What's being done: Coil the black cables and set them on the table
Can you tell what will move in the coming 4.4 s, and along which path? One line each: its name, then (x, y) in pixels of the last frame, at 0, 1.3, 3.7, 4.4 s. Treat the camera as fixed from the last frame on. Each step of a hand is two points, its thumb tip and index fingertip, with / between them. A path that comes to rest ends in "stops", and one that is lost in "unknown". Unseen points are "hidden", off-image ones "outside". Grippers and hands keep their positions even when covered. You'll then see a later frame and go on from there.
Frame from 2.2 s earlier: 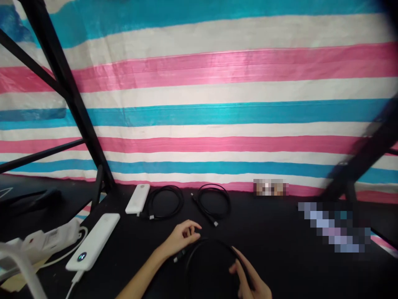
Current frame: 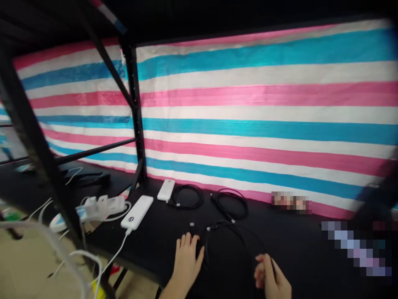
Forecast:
black cable with silver plugs: (233, 249) (217, 256) (235, 278) (209, 261)
left hand: (200, 246)/(200, 240) (188, 252)/(194, 245) (191, 240)/(192, 236) (201, 251)/(204, 243)
right hand: (262, 257)/(254, 260) (250, 261)/(245, 258) (287, 274)/(275, 267) (228, 260)/(225, 255)

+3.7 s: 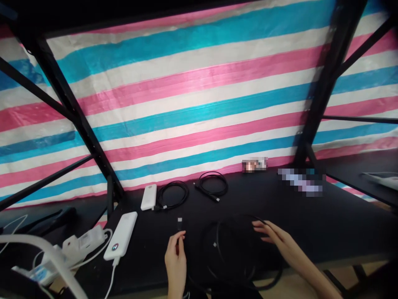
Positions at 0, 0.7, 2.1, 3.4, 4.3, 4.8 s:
black cable with silver plugs: (230, 248) (207, 244) (238, 294) (220, 221) (215, 185) (215, 185)
left hand: (183, 237)/(184, 232) (196, 242)/(197, 233) (231, 288)/(225, 265) (207, 221)/(206, 238) (210, 188)/(206, 190) (206, 192)/(207, 192)
right hand: (263, 225)/(255, 224) (221, 236)/(217, 234) (246, 285)/(229, 269) (234, 225)/(232, 235) (223, 186)/(226, 184) (224, 186)/(230, 179)

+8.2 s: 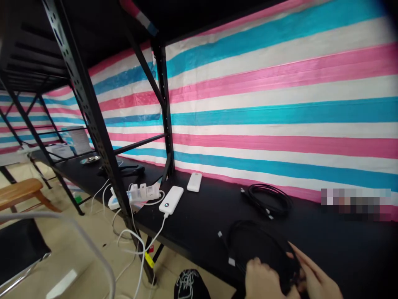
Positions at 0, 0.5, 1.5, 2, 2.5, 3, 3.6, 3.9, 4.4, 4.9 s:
black cable with silver plugs: (260, 253) (255, 250) (260, 254) (292, 291) (306, 269) (285, 252) (282, 254) (277, 251) (284, 253) (284, 255)
left hand: (295, 292)/(276, 280) (282, 278)/(275, 281) (292, 289)/(282, 284) (255, 269)/(256, 272) (248, 242)/(249, 242) (185, 214)/(189, 217) (256, 254)/(244, 263) (251, 251)/(237, 257) (236, 233)/(235, 249) (235, 232)/(235, 249)
right hand: (301, 261)/(292, 248) (289, 253)/(283, 247) (291, 261)/(287, 245) (320, 292)/(303, 273) (376, 282)/(335, 251) (392, 283)/(356, 260) (334, 272)/(316, 253) (337, 272)/(320, 255) (342, 273)/(326, 257) (342, 273)/(326, 258)

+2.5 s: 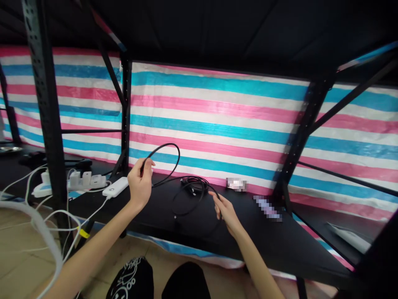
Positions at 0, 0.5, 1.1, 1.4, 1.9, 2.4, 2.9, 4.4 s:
black cable with silver plugs: (187, 191) (187, 196) (192, 208) (190, 207) (193, 206) (192, 207) (192, 206) (189, 212)
left hand: (150, 160)/(154, 167) (125, 171)/(128, 176) (176, 209)/(168, 218) (173, 208)/(164, 214) (165, 196)/(164, 210) (164, 195)/(164, 210) (166, 196)/(165, 210) (189, 222)/(192, 220)
right hand: (214, 195)/(209, 192) (227, 203)/(222, 202) (213, 209)/(211, 207) (214, 209)/(213, 208) (216, 209)/(215, 208) (216, 209)/(215, 208) (216, 209)/(215, 208) (209, 210)/(201, 210)

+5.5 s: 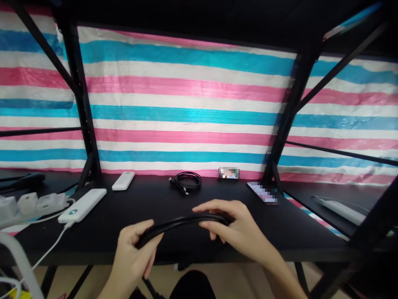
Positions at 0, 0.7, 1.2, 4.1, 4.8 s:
black cable with silver plugs: (183, 224) (186, 202) (175, 210) (178, 233) (188, 214)
left hand: (164, 227)/(153, 254) (168, 226)/(169, 220) (164, 221)/(168, 241) unknown
right hand: (199, 221)/(192, 214) (216, 199)/(217, 225) (205, 213)/(202, 238) (187, 228)/(190, 249) (202, 209)/(199, 219)

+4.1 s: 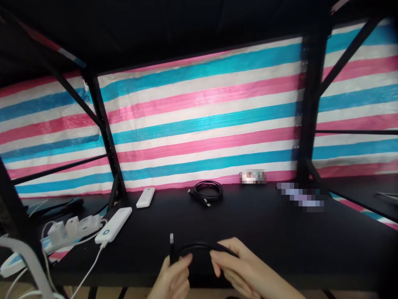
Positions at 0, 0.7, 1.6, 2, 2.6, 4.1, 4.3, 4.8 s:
black cable with silver plugs: (202, 253) (212, 229) (209, 188) (205, 190) (205, 192) (210, 190) stops
right hand: (211, 248)/(218, 272) (227, 223)/(225, 234) (223, 186)/(221, 188) (217, 188)/(216, 190) (218, 193)/(220, 191) stops

